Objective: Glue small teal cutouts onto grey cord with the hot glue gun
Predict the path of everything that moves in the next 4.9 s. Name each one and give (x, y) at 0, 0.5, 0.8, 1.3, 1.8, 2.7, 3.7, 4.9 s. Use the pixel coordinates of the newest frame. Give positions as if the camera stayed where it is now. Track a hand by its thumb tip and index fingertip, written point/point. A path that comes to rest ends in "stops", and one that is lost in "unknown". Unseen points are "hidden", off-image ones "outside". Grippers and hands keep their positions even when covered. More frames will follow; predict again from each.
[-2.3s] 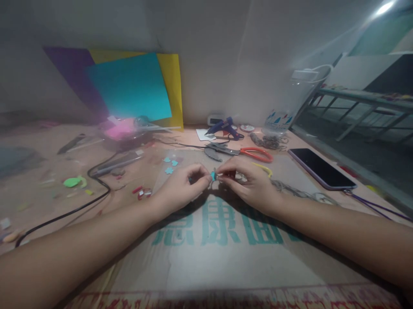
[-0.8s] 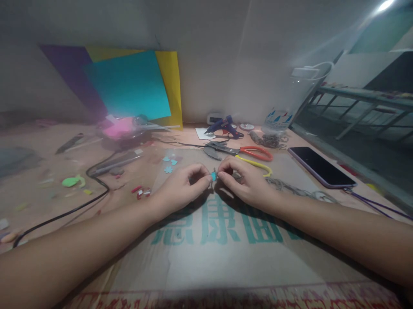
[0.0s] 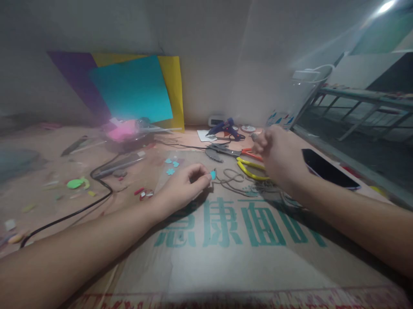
small teal cutout: (213, 175) (217, 181) (218, 183) (218, 184) (218, 183) (222, 183) (218, 183) (218, 183)
grey cord: (248, 189) (224, 179) (224, 183) hidden hidden hidden (289, 189) hidden
left hand: (211, 175)/(207, 183) (214, 180)/(211, 188) (216, 183)/(213, 190) (215, 185)/(213, 192) (215, 185)/(213, 191) (218, 184)/(214, 191) (215, 180)/(210, 186) (214, 181)/(211, 187)
right hand: (267, 128)/(274, 140) (227, 177)/(216, 157) (223, 182)/(218, 176) (225, 176)/(227, 185) (225, 178)/(225, 177) (218, 191)/(220, 189) (221, 178)/(225, 190) (220, 181)/(220, 179)

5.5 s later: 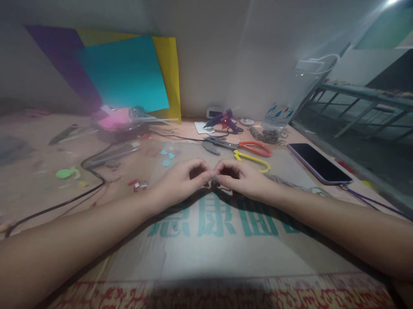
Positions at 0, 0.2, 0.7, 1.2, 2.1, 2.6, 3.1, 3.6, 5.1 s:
small teal cutout: (214, 179) (215, 172) (211, 166) (212, 170) (210, 164) (212, 167) (212, 176) (212, 178) (213, 173)
grey cord: (281, 181) (281, 181) (284, 182) (287, 183) (290, 183) (285, 181) (283, 181) stops
left hand: (215, 174)/(210, 180) (216, 179)/(215, 183) (209, 169)/(206, 182) (210, 174)/(207, 184) (211, 168)/(207, 179) (211, 171)/(207, 184) (207, 168)/(214, 155) (209, 168)/(211, 169) (209, 175)/(208, 176)
right hand: (213, 180)/(215, 180) (214, 174)/(216, 174) (214, 177)/(215, 167) (221, 165)/(217, 167) (225, 155)/(220, 165) (216, 170)/(214, 172) (215, 175)/(216, 179) (216, 176)/(216, 181) (214, 178)/(215, 178)

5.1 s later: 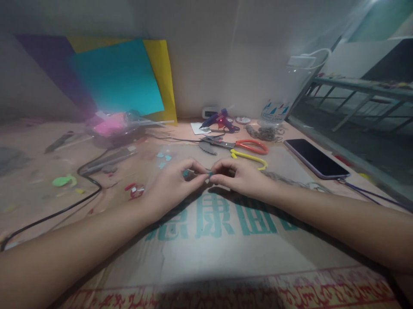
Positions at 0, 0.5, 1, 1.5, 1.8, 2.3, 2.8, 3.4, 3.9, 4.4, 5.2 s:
small teal cutout: (210, 173) (210, 174) (210, 172) (210, 171) (210, 173) (211, 169) (210, 170) (207, 169) (210, 172) (205, 166) (201, 161)
grey cord: (277, 178) (277, 178) (277, 177) (277, 178) (277, 178) (278, 178) (278, 177) (263, 180) (255, 176) (256, 178) (217, 170)
blue hot glue gun: (218, 119) (218, 119) (218, 119) (218, 119) (218, 119) (218, 119) (218, 119) (218, 119) (218, 119) (239, 107) (242, 135)
left hand: (205, 176)/(204, 177) (206, 176)/(205, 178) (204, 172)/(202, 177) (205, 175)/(203, 176) (205, 174)/(204, 175) (203, 169)/(202, 176) (207, 171)/(205, 178) (204, 169)/(203, 176) (204, 174)/(205, 178) (203, 167)/(199, 175) (199, 161)/(193, 171)
right hand: (210, 179)/(212, 178) (212, 176)/(211, 181) (209, 177)/(211, 181) (210, 176)/(211, 177) (213, 173)/(212, 178) (215, 169)/(215, 174) (215, 167)/(212, 176) (239, 133)/(239, 132) (221, 129)/(223, 124) (234, 118)/(237, 121) unknown

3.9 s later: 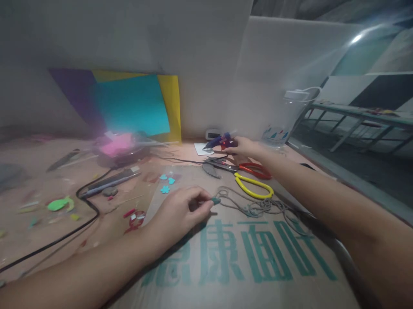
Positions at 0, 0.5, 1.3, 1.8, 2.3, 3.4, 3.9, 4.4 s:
small teal cutout: (216, 200) (210, 193) (206, 187) stops
grey cord: (263, 208) (264, 210) (222, 198) (220, 198) (222, 200) stops
blue hot glue gun: (221, 142) (242, 132) (246, 161) (251, 192) (250, 191) hidden hidden (254, 191)
left hand: (209, 203)/(210, 207) (208, 195)/(204, 202) (204, 188)/(197, 198) stops
right hand: (224, 151)/(226, 146) (237, 142)/(240, 145) unknown

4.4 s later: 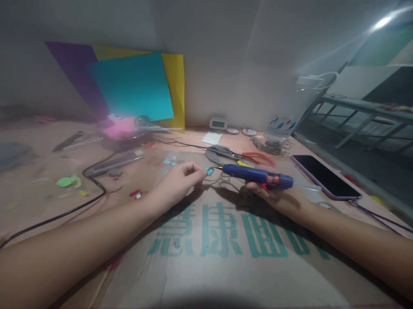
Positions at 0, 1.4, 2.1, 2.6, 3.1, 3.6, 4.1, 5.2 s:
small teal cutout: (210, 172) (213, 173) (216, 178) (218, 178) (217, 179) (217, 179) (216, 181) (219, 183)
grey cord: (226, 182) (263, 194) (293, 197) stops
blue hot glue gun: (257, 176) (233, 131) stops
left hand: (207, 171)/(202, 181) (211, 173)/(206, 181) (215, 180)/(210, 187) (215, 179)/(210, 190) (217, 184)/(214, 188) (215, 181)/(210, 191) (214, 180)/(210, 190) (214, 185)/(211, 193)
right hand: (254, 174)/(249, 174) (241, 143)/(243, 142) (219, 181)/(218, 181) (220, 180)/(220, 181) (219, 182)/(220, 183) (220, 182)/(220, 183) (222, 179)/(219, 182) (229, 171)/(222, 183)

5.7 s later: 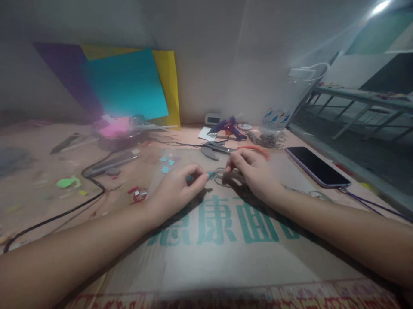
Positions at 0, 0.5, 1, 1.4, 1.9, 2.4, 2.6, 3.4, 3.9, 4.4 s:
left hand: (208, 175)/(203, 185) (208, 176)/(208, 181) (208, 176)/(209, 180) (208, 179)/(208, 182) (209, 183)/(207, 187) (210, 183)/(208, 187) (209, 180)/(207, 184) (211, 184)/(208, 188) (209, 179)/(207, 184) (209, 176)/(206, 183)
right hand: (229, 153)/(228, 163) (216, 175)/(214, 179) (219, 168)/(215, 176) (219, 173)/(220, 170) (217, 178)/(217, 177) (219, 173)/(218, 177) (227, 162)/(223, 168) (216, 179)/(217, 182) (223, 166)/(218, 171) (217, 171)/(217, 174)

